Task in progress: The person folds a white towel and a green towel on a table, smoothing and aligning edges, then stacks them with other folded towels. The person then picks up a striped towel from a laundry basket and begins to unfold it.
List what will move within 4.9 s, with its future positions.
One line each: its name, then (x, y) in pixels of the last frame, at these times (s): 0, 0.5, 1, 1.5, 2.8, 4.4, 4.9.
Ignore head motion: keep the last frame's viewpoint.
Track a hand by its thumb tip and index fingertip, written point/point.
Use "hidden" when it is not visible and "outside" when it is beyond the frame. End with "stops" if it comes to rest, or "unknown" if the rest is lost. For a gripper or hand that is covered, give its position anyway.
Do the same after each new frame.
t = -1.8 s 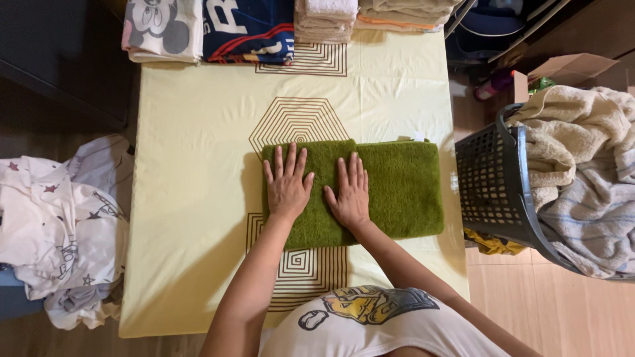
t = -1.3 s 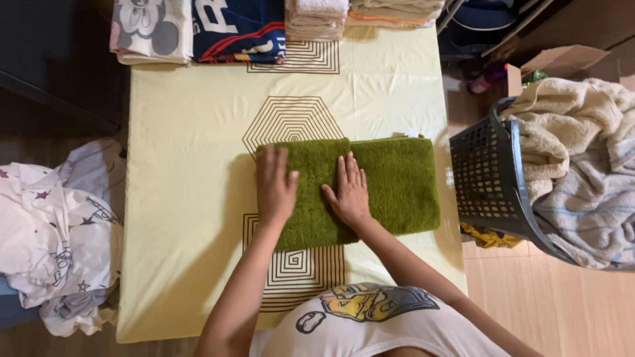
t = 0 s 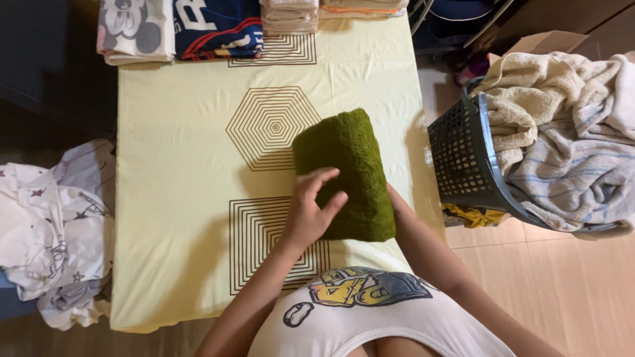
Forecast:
green towel: (345, 177) (342, 189) (347, 181) (346, 184) (346, 184) outside outside
left hand: (340, 191)/(327, 164) (353, 194)/(336, 161) (349, 182)/(339, 152) (346, 172)/(337, 145) (317, 192)/(306, 191) outside outside
right hand: (343, 148)/(335, 145) (347, 147)/(333, 151) (385, 147)/(392, 127) (346, 168)/(348, 141) (385, 177)/(388, 178) unknown

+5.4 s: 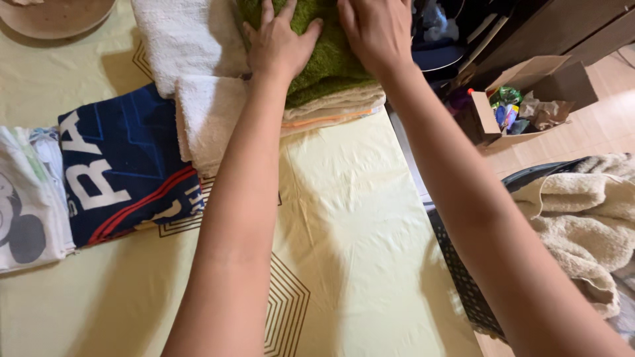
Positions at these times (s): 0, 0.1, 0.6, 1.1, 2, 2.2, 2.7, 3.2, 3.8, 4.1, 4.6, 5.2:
green towel: (322, 45) (319, 43) (317, 84) stops
white towel with blue stripes: (625, 293) (625, 293) (625, 293) (625, 293) (598, 289) (614, 294) outside (572, 331) outside outside (444, 269) (452, 281)
cream terry towel: (570, 226) (570, 226) (570, 226) (570, 226) (570, 226) (570, 226) (570, 226) (570, 226) (559, 218) (579, 222) (634, 270) (634, 270)
left hand: (321, 20)/outside (320, 19)/outside (306, 39)/(296, 8) (347, 349)/(350, 334) outside outside outside outside outside outside (282, 330)/(276, 317) outside/(518, 318)

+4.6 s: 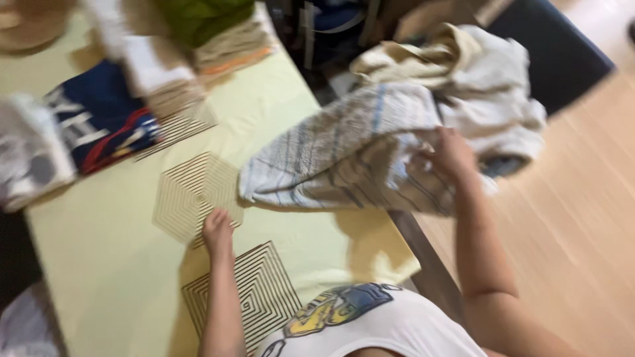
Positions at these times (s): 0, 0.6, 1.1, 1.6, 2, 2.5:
white towel with blue stripes: (357, 154) (345, 151) (331, 136) (304, 193) (313, 175) (310, 173)
left hand: (228, 212)/(223, 207) (366, 177)/(354, 123) (312, 158)/(301, 142) (259, 219)/(253, 207) (267, 196)/(234, 186) (340, 205)/(322, 163)
right hand: (419, 152)/(436, 131) (419, 134)/(421, 130) (365, 172)/(367, 146) (413, 152)/(408, 130) (419, 131)/(416, 130) (409, 130)/(409, 120)

